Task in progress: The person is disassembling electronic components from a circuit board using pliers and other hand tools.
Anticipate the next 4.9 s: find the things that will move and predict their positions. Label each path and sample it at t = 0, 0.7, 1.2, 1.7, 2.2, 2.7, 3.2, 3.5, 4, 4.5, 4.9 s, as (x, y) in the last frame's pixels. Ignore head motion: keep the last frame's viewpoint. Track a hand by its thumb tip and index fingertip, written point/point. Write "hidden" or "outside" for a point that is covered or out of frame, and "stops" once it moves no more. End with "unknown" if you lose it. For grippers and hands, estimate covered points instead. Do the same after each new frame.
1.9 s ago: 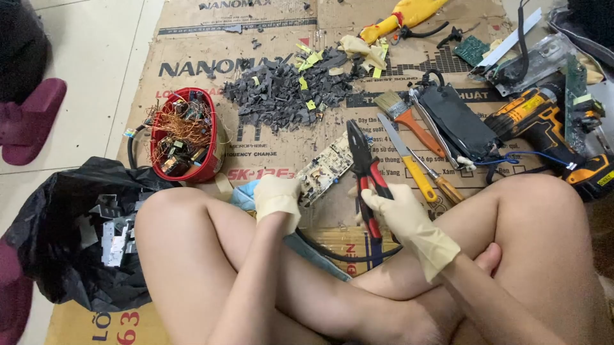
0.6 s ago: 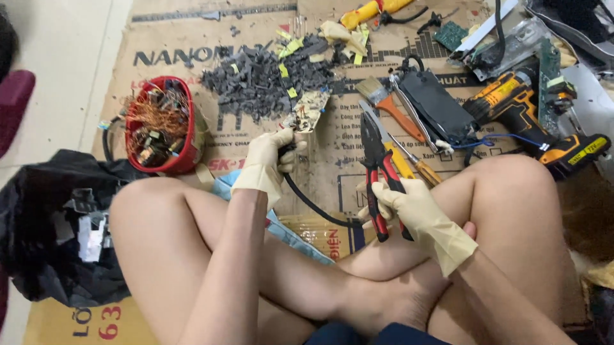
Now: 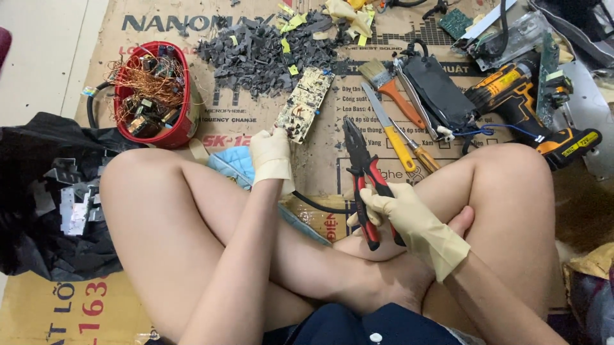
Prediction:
red and black pliers: (366, 177) (350, 179) (339, 190) (334, 179) (343, 172) (328, 180) (318, 174) (320, 174) (317, 172) (325, 177) (344, 158)
cream circuit board: (304, 103) (307, 118) (309, 118) (313, 119) (310, 116) (309, 119) (312, 122) (313, 120) (319, 122) (325, 130) (321, 137)
short black cable: (319, 206) (319, 208) (305, 200) (310, 205) (308, 205) (306, 207) (309, 213) (313, 215) (317, 213) (326, 217) (328, 213)
left hand: (277, 127)/(280, 138) (272, 142)/(260, 143) (266, 147)/(271, 149) (273, 150)/(279, 152) (275, 141)/(283, 148) (276, 147)/(277, 159) (277, 152)/(279, 162) (278, 155)/(281, 165) (278, 150)/(282, 159) (287, 149)/(284, 156) (278, 146)/(282, 149)
right hand: (356, 191)/(365, 211) (331, 192)/(341, 215) (339, 210)/(355, 218) (330, 197)/(351, 209) (355, 187)/(362, 195) (335, 186)/(341, 193) (321, 192)/(326, 193) (333, 188)/(331, 189) (318, 197)/(325, 191) (331, 214)/(335, 205) (332, 184)/(342, 191)

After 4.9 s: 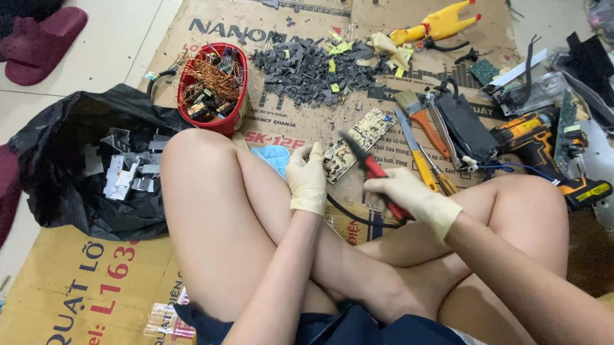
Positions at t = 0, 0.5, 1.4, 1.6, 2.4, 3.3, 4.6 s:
red and black pliers: (372, 168) (407, 169) stops
cream circuit board: (357, 144) (343, 143) (348, 169) (351, 171) (365, 171) hidden (353, 162)
short black cable: (350, 215) (346, 212) (461, 209) (500, 217) (532, 207) (557, 213) (549, 225)
left hand: (317, 144)/(319, 148) (300, 141)/(307, 144) (390, 126)/(387, 127) (424, 128)/(421, 129) (462, 115)/(457, 121) (479, 133)/(478, 133) (475, 139)/(466, 143)
right hand: (364, 185)/(370, 194) (327, 191)/(342, 176) (604, 244)/outside outside outside outside outside

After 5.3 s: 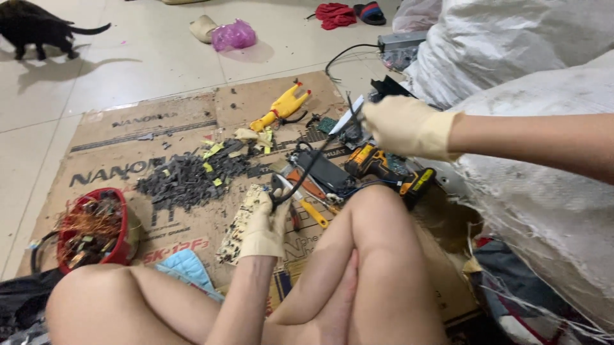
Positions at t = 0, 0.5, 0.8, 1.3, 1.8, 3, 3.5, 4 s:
short black cable: (315, 161) (288, 162) (259, 196) (268, 192) (377, 155) (390, 150) stops
black power module with cables: (324, 171) (324, 171) (324, 171) (324, 171) (324, 171) (323, 138) (319, 139) (301, 134)
left hand: (271, 201)/(274, 198) (239, 197)/(253, 193) (204, 223)/(212, 227) (195, 231)/(231, 230) (210, 226)/(238, 231) (257, 197)/(275, 207) (260, 190)/(277, 201) (262, 153)/(268, 169)
right hand: (369, 126)/(375, 127) (299, 201)/(297, 204) (307, 206)/(305, 208) (320, 198)/(313, 213) (385, 136)/(391, 137) (323, 162)/(341, 157) (319, 167)/(340, 156) (309, 166)/(315, 143)

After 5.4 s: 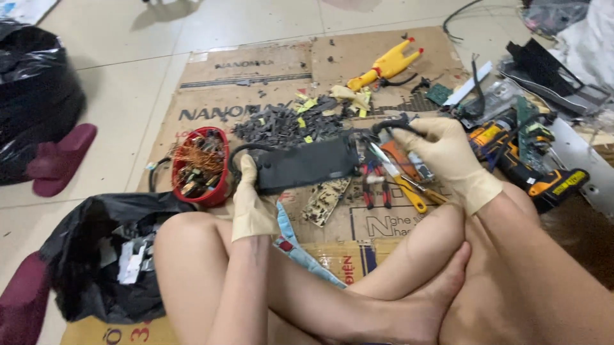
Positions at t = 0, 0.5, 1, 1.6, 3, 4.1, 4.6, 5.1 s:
cream circuit board: (326, 199) (326, 199) (326, 199) (326, 199) (326, 199) (318, 189) (360, 112) (399, 177)
black power module with cables: (307, 163) (317, 198) (316, 201) (323, 205) (276, 205) (265, 194) (271, 200) (284, 204)
left hand: (245, 157)/(254, 167) (283, 194)/(294, 202) (294, 207)/(310, 217) (339, 167)/(323, 145) (235, 172)/(239, 185) (229, 157)/(233, 170) (237, 166)/(245, 178) (238, 178)/(242, 183)
right hand: (392, 134)/(397, 138) (346, 139)/(351, 143) (323, 157)/(326, 165) (333, 153)/(334, 157) (354, 186)/(381, 180) (332, 187)/(327, 178) (376, 123)/(378, 117) (401, 173)/(394, 163)

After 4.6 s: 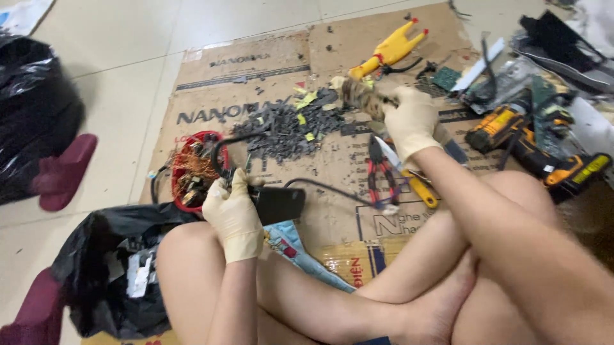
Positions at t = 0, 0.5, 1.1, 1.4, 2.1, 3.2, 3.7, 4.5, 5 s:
cream circuit board: (366, 99) (409, 169) (404, 183) (411, 183) (411, 182) (409, 181) (405, 179) (425, 151) (521, 100)
black power module with cables: (275, 204) (287, 205) (287, 209) (286, 209) (288, 210) (289, 209) (287, 209) (286, 211) (282, 211)
left hand: (237, 169)/(247, 181) (240, 181)/(245, 185) (234, 181)/(241, 192) (235, 181)/(241, 191) (238, 182)/(242, 190) (240, 181)/(245, 190) (238, 181)/(244, 189) (245, 180)/(251, 191) (244, 187)/(251, 190)
right hand: (384, 107)/(386, 100) (414, 161)/(406, 150) (405, 167)/(403, 158) (410, 165)/(410, 157) (403, 161)/(406, 153) (400, 174)/(406, 161) (406, 166)/(409, 158) (439, 140)/(428, 130) (477, 108)/(468, 109)

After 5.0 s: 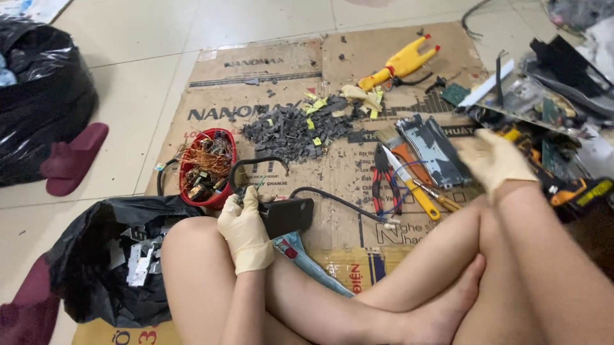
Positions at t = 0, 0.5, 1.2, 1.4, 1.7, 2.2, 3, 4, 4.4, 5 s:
red and black pliers: (384, 177) (384, 177) (384, 172) (384, 171) (392, 175) (411, 140) (441, 185) (392, 217) (366, 225) (372, 221)
black power module with cables: (285, 217) (285, 217) (286, 219) (286, 220) (289, 220) (292, 220) (336, 188) (355, 184) (366, 179) (367, 180)
left hand: (250, 190)/(257, 193) (252, 184)/(256, 193) (252, 187)/(255, 194) (252, 186)/(255, 193) (256, 185)/(261, 195) (258, 186)/(261, 196) (297, 141)/(305, 154) (321, 151)/(323, 163) (329, 153)/(331, 161) (338, 149)/(336, 163)
right hand: (487, 134)/(478, 134) (413, 191)/(422, 190) (375, 192)/(386, 193) (367, 185)/(381, 186) (374, 183)/(388, 183) (389, 153)/(405, 135) (431, 191)/(422, 190) (397, 231)/(392, 227) (377, 237)/(371, 235) (396, 235)/(389, 236)

